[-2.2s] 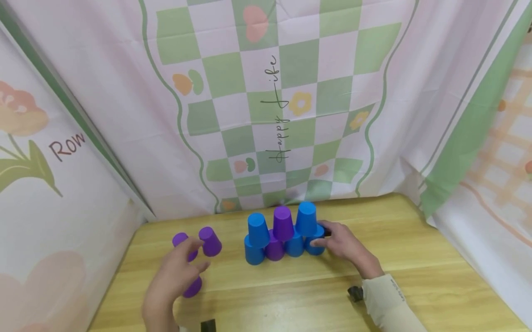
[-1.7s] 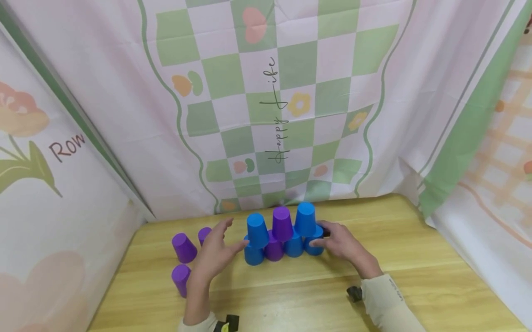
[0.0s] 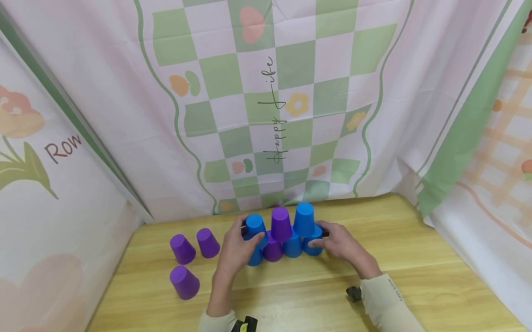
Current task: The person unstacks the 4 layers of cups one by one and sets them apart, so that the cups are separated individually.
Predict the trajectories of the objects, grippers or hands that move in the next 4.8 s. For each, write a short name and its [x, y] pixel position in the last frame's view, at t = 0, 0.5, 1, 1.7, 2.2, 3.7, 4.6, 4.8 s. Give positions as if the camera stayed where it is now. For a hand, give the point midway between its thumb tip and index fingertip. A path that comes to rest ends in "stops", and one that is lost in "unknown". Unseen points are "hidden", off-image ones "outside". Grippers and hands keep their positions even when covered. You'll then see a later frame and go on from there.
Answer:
blue plastic cup: [256, 230] [254, 230] [252, 230] [247, 231] [242, 232] [221, 254] [218, 263] [217, 264]
left hand: [268, 224] [266, 225] [264, 225] [260, 225] [257, 226] [234, 247] [229, 256] [228, 257]

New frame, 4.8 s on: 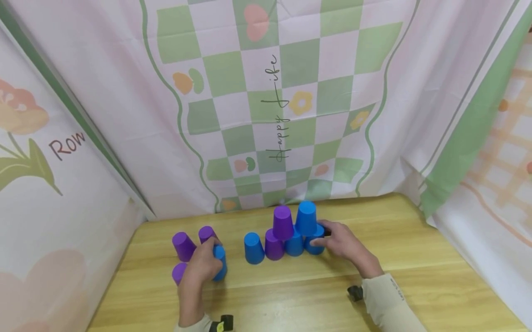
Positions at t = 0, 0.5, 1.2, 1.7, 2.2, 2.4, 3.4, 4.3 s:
left hand: [230, 255] [228, 257] [228, 256] [226, 255] [229, 250] [232, 241] [253, 220] [278, 215]

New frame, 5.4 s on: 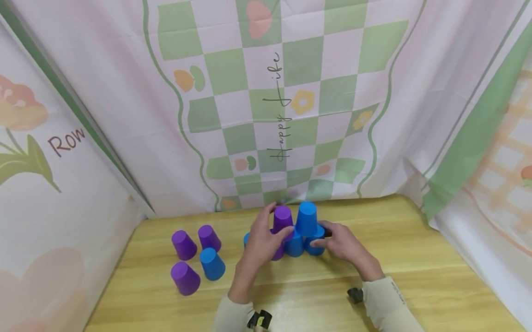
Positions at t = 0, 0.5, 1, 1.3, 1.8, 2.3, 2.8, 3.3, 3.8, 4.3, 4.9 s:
purple plastic cup: [283, 221] [284, 222] [282, 222] [279, 223] [263, 224] [251, 224] [243, 224] [236, 228] [231, 247] [224, 259] [226, 264]
left hand: [294, 213] [295, 213] [294, 214] [291, 215] [276, 217] [265, 217] [256, 217] [249, 219] [245, 236] [241, 251] [239, 257]

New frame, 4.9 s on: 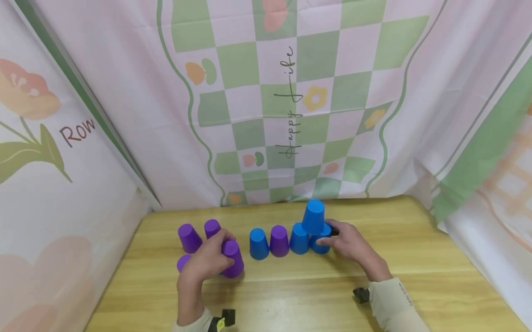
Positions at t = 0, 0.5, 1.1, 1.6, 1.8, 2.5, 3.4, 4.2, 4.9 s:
left hand: [245, 253] [248, 253] [253, 255] [256, 250] [257, 245] [273, 224] [309, 209] [326, 209] [328, 207]

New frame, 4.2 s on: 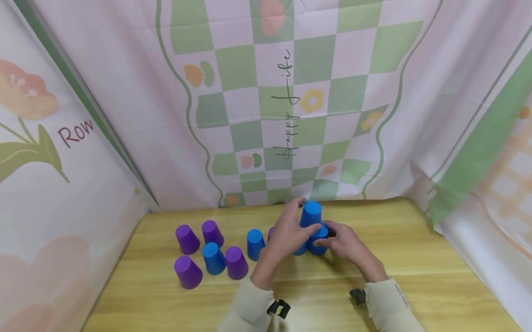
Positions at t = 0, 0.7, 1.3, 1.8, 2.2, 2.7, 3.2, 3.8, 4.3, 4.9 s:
blue plastic cup: [311, 217] [312, 217] [306, 220] [289, 217] [268, 222] [239, 232] [218, 247] [202, 256] [197, 264] [201, 272]
left hand: [323, 210] [325, 208] [318, 209] [300, 210] [281, 213] [251, 220] [231, 236] [214, 249] [211, 256] [210, 264]

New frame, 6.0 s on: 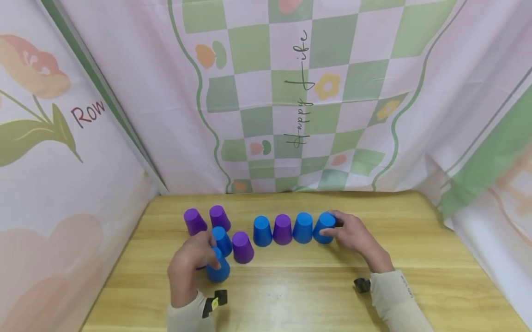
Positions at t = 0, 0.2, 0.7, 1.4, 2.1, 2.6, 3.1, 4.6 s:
left hand: [228, 257] [228, 258] [228, 258] [225, 251] [249, 213] [276, 212] [278, 221] [279, 227]

